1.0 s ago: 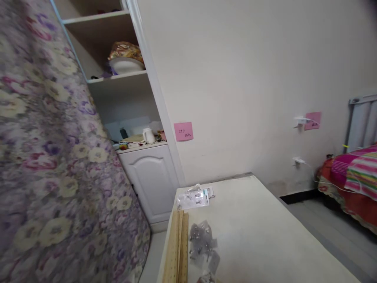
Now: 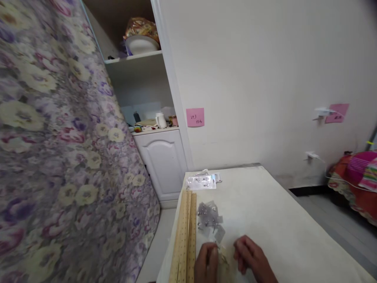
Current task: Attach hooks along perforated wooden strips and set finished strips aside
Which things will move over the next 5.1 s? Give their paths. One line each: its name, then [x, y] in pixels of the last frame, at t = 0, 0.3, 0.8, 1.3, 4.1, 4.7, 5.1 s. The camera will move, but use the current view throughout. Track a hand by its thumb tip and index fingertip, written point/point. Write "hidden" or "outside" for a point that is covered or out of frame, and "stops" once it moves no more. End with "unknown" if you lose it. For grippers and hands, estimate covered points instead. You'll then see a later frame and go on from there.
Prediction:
perforated wooden strip: hidden hidden hidden hidden [283, 278] [278, 272] [276, 269]
left hand: [217, 248]/[220, 253] [208, 212]/[222, 227] [210, 207]/[226, 230] [213, 208]/[227, 231] [213, 273]/[210, 268] [218, 278]/[216, 273] [217, 275]/[215, 269]
right hand: [237, 241]/[237, 255] [248, 206]/[238, 225] [256, 203]/[247, 230] [255, 204]/[248, 230] outside/[275, 272] [292, 277]/[277, 271] [293, 277]/[278, 269]

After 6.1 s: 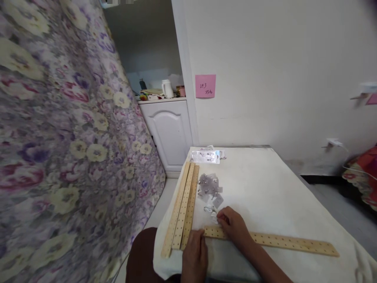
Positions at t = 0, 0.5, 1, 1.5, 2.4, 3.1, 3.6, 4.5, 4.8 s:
white adhesive hook: hidden [215, 215] [222, 219] [212, 229] [234, 223] [213, 230] stops
left hand: [203, 239]/[206, 232] [203, 240]/[208, 234] [207, 239]/[210, 235] [210, 249]/[208, 238] [207, 239]/[210, 226] [206, 239]/[211, 229] [207, 247]/[209, 232] [207, 244]/[211, 233] [207, 243]/[211, 232]
right hand: [221, 220]/[218, 220] [220, 219]/[219, 220] [226, 215]/[225, 215] [214, 225]/[215, 226] [237, 218]/[239, 221] [217, 225]/[218, 226] [215, 224]/[214, 226] stops

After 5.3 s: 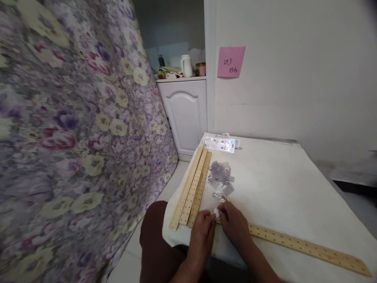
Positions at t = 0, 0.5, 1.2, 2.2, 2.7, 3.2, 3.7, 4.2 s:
perforated wooden strip: [284, 241] [284, 240] [285, 241] [282, 239] [284, 239] [284, 238] [286, 240] [293, 242]
white adhesive hook: hidden hidden hidden [228, 200] [243, 202] [243, 202] [255, 202] [251, 201]
left hand: [213, 224]/[218, 216] [214, 223]/[219, 216] [213, 224]/[217, 215] [210, 223]/[213, 212] [212, 223]/[217, 215] [211, 223]/[215, 214] [212, 219]/[214, 211] [238, 218]/[238, 206]
right hand: [222, 212]/[219, 212] [221, 215]/[220, 212] [224, 213]/[221, 211] [235, 206]/[230, 198] [242, 202]/[242, 197] [246, 202]/[244, 199] [256, 204]/[253, 196] [251, 206]/[249, 195]

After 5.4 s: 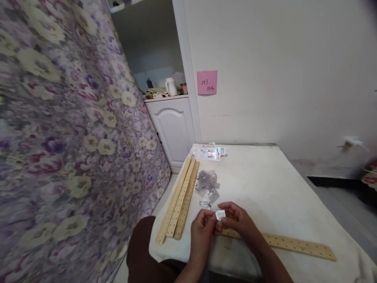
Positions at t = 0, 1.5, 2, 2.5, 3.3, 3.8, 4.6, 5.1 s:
perforated wooden strip: [265, 239] [257, 238] [254, 240] [251, 243] [246, 244] stops
white adhesive hook: [220, 215] [248, 221] [269, 222] [265, 224] [217, 220] [212, 220] stops
left hand: [217, 214]/[216, 218] [227, 237]/[230, 230] unknown
right hand: [223, 218]/[220, 209] [248, 215]/[246, 214] [271, 216]/[268, 211] [267, 218]/[264, 214] [218, 216]/[216, 214] [214, 216]/[210, 215] stops

